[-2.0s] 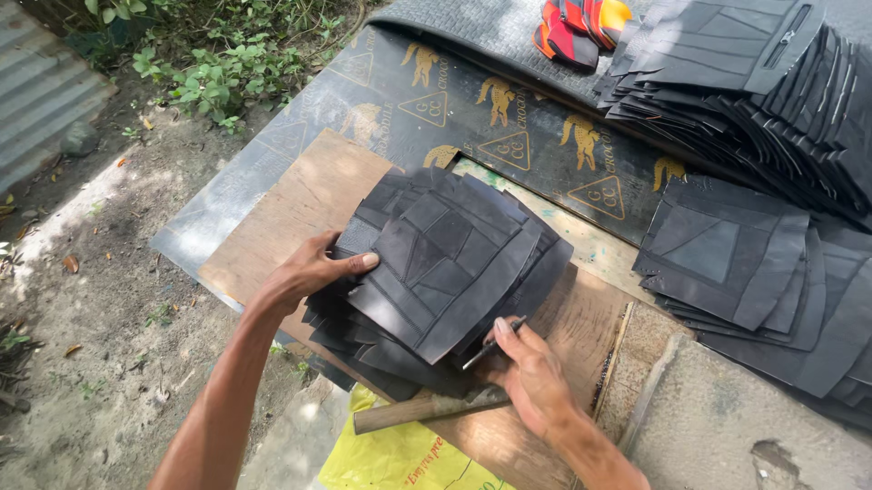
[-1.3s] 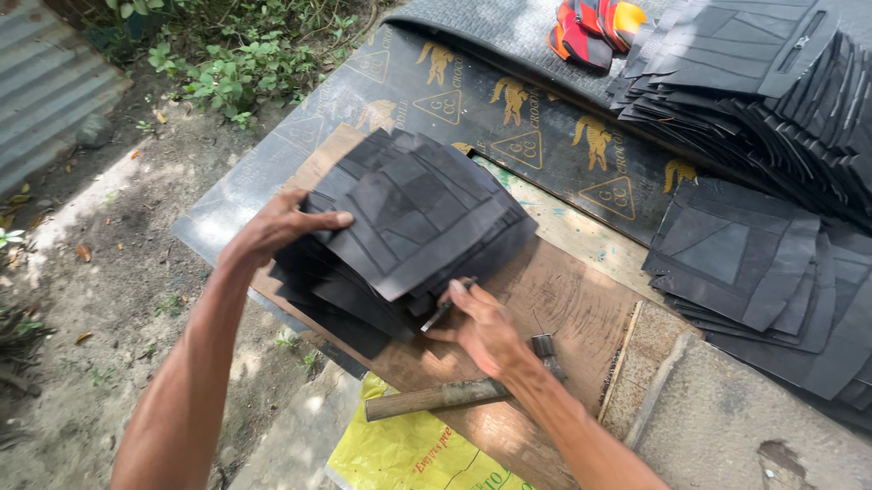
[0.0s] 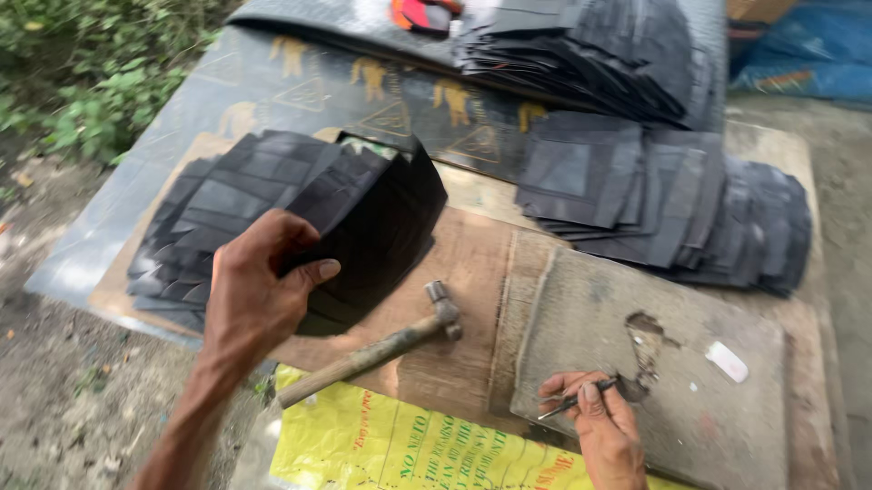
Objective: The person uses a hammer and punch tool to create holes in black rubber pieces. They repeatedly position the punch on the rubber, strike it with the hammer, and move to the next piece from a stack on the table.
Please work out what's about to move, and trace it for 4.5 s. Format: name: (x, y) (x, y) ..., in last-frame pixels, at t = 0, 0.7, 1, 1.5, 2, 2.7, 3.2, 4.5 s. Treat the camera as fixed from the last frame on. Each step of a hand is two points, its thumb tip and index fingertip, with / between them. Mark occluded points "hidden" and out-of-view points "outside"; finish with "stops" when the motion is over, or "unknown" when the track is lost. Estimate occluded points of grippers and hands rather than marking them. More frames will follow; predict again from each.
ball-peen hammer with wooden handle: (371, 355) (371, 355) (371, 355) (371, 355) (393, 348) (433, 349) (504, 396) (501, 383)
thin metal hole punch: (578, 399) (674, 388) (706, 347) (668, 377) (598, 375) (587, 388) hidden (585, 387)
black patchwork rubber piece: (341, 204) (592, 333) (623, 317) (592, 319) (598, 323) stops
small stack of black rubber pieces: (375, 238) (417, 252) stops
left hand: (332, 266)/(315, 245) (497, 341)/(496, 323) (540, 351)/(534, 320) (540, 361)/(533, 348) (491, 334)/(477, 315) (485, 365)/(455, 359) (573, 419)/(550, 402) (575, 395)/(543, 393)
right hand: (588, 385)/(566, 395) (695, 375)/(684, 384) (731, 336)/(712, 339) (674, 376)/(668, 371) (590, 377)/(584, 381) (586, 383)/(579, 387) (575, 391)/(571, 386) (584, 385)/(577, 378)

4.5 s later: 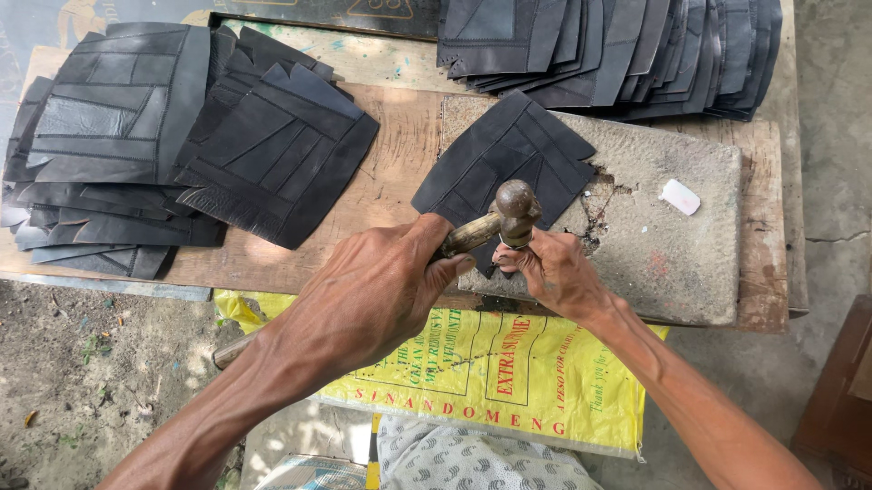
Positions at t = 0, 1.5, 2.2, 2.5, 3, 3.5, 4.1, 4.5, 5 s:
ball-peen hammer with wooden handle: (395, 269) (402, 265) (473, 260) (420, 266) (409, 263) (446, 242) (403, 244) (416, 215) (365, 176)
thin metal hole punch: (510, 250) (514, 248) (518, 251) (519, 252) (519, 245) (524, 241) (529, 235) (518, 242) (510, 248)
left hand: (460, 264)/(429, 270) (462, 257)/(431, 261) (514, 262)/(488, 257) (468, 271)/(441, 275) (461, 260)/(430, 266) (504, 253)/(474, 245) (432, 251)/(411, 250) (448, 214)/(426, 201) (414, 172)/(391, 173)
right hand: (507, 249)/(501, 243) (512, 241)/(502, 233) (501, 269)/(498, 262) (511, 239)/(510, 242) (512, 238)/(506, 238) (518, 245)/(519, 250) (527, 228)/(523, 235) (507, 241)/(504, 247) (512, 245)/(500, 252)

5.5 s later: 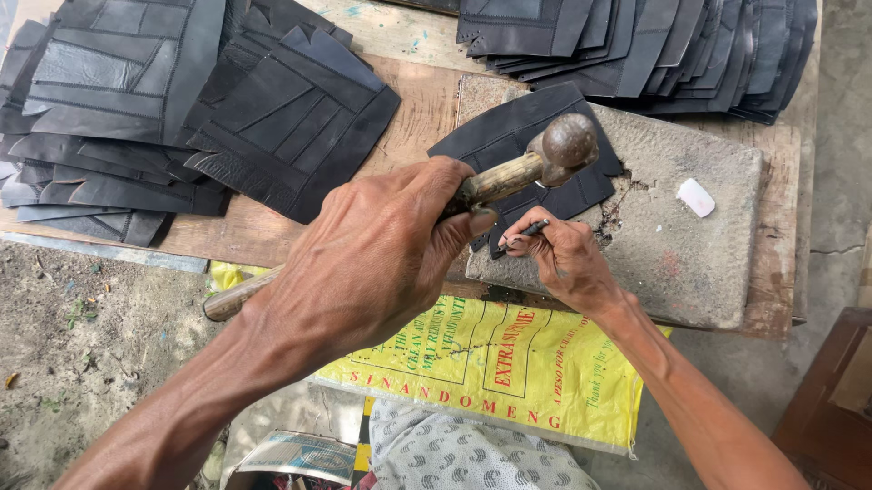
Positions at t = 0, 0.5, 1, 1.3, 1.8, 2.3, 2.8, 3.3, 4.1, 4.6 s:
ball-peen hammer with wooden handle: (416, 215) (448, 221) (424, 251) (417, 251) (480, 235) (409, 250) (461, 227) (441, 242) (509, 241) (420, 219)
thin metal hole punch: (522, 237) (524, 238) (526, 239) (521, 239) (524, 235) (527, 231) (533, 232) (540, 233) (521, 289) (506, 333)
left hand: (489, 223)/(444, 216) (525, 241)/(503, 196) (474, 263)/(443, 261) (474, 256)/(439, 256) (539, 245)/(512, 226) (465, 246)/(430, 247) (509, 248)/(484, 228) (480, 250)/(448, 251) (544, 252)/(524, 228) (456, 214)/(437, 213)
right hand: (520, 233)/(511, 238) (520, 235)/(516, 231) (517, 230)/(510, 234) (520, 228)/(512, 232) (509, 262)/(509, 251) (523, 230)/(523, 231) (528, 238)/(524, 237) (533, 226)/(530, 224) (517, 250)/(522, 239) (492, 315)/(488, 327)

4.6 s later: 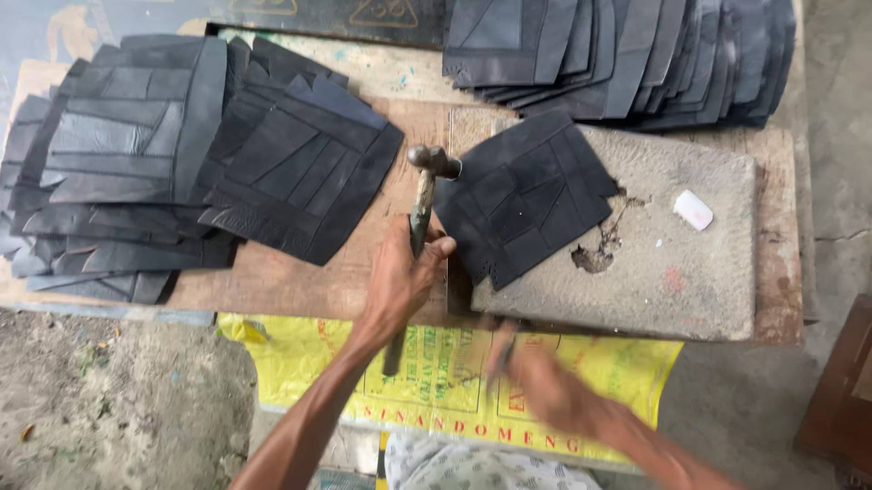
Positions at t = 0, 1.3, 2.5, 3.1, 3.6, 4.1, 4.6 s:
ball-peen hammer with wooden handle: (416, 245) (383, 118) (420, 283) (402, 271) (398, 273) (434, 284) (404, 267)
thin metal hole punch: (504, 354) (520, 249) hidden (516, 242) stops
black patchwork rubber piece: (525, 197) (474, 183) stops
left hand: (451, 238)/(432, 238) (421, 110)/(400, 102) (477, 296)/(458, 261) (458, 275)/(420, 281) (460, 271)/(427, 274) (506, 264)/(465, 264) (462, 265)/(426, 272)
right hand: (489, 337)/(486, 349) (510, 253)/(510, 256) (504, 257)/(505, 261) (513, 237)/(512, 241) (510, 243)/(506, 248) (507, 253)/(499, 244) (516, 237)/(510, 244)

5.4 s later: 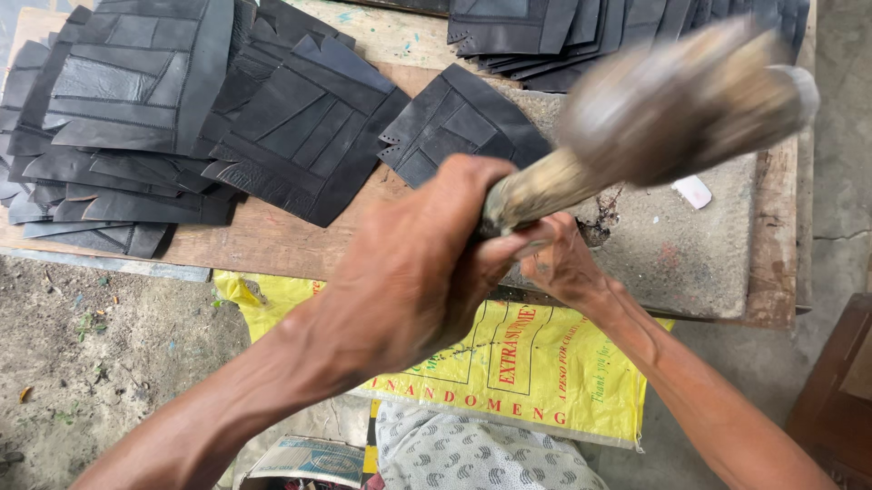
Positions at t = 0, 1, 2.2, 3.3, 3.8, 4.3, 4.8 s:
ball-peen hammer with wooden handle: (477, 218) (413, 239) (416, 222) (508, 229) (428, 249) (429, 243) (441, 255)
thin metal hole punch: hidden (522, 224) (534, 237) hidden (533, 236) (530, 238) (530, 248)
left hand: (541, 231)/(506, 209) (473, 240)/(432, 244) (465, 220)/(440, 219) (552, 248)/(543, 217) (485, 251)/(447, 249) (495, 250)/(463, 243) (494, 256)/(457, 252)
right hand: (510, 241)/(505, 230) (509, 223)/(506, 222) (533, 235)/(524, 240) (525, 258)/(517, 254) (530, 232)/(525, 236) (524, 241)/(518, 240) (522, 247)/(519, 238)

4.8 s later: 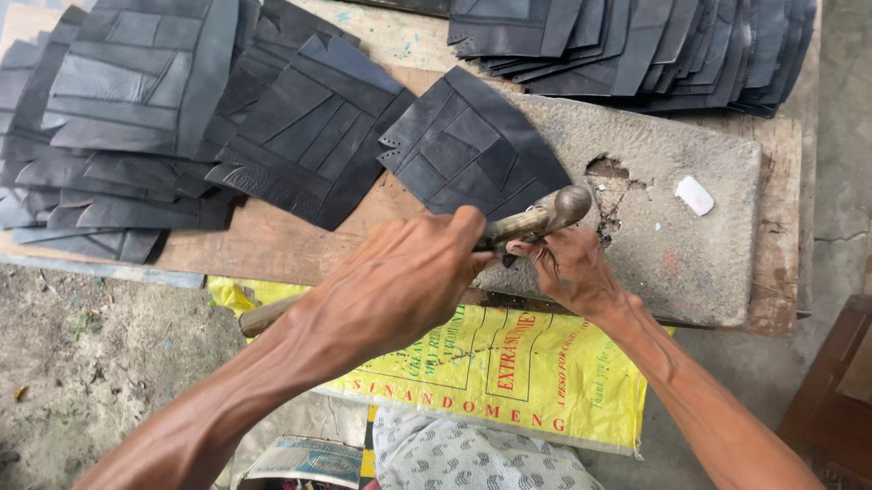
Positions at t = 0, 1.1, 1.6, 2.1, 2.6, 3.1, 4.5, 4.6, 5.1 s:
ball-peen hammer with wooden handle: (436, 255) (437, 255) (421, 250) (435, 242) (497, 209) (504, 210) (219, 259) stops
thin metal hole punch: (526, 245) hidden (534, 238) (531, 236) hidden hidden (559, 147) (562, 74) (563, 24)
black patchwork rubber piece: (473, 158) (473, 158) (473, 158) (473, 158) (473, 158) (473, 158) (469, 108) (458, 9) outside
left hand: (490, 257)/(452, 252) (507, 254)/(469, 250) (474, 256)/(436, 251) (490, 247)/(451, 245) (538, 234)/(520, 180) (551, 241)/(531, 184) (415, 214)/(404, 176) (386, 207)/(370, 168) (302, 126)/(290, 102)
right hand: (518, 245)/(515, 236) (522, 245)/(513, 239) (533, 233)/(528, 231) (529, 235)/(515, 235) (542, 245)/(540, 246) (539, 251)/(542, 252) (559, 128)/(554, 146) (566, 69)/(557, 87) (568, 4)/(560, 19)

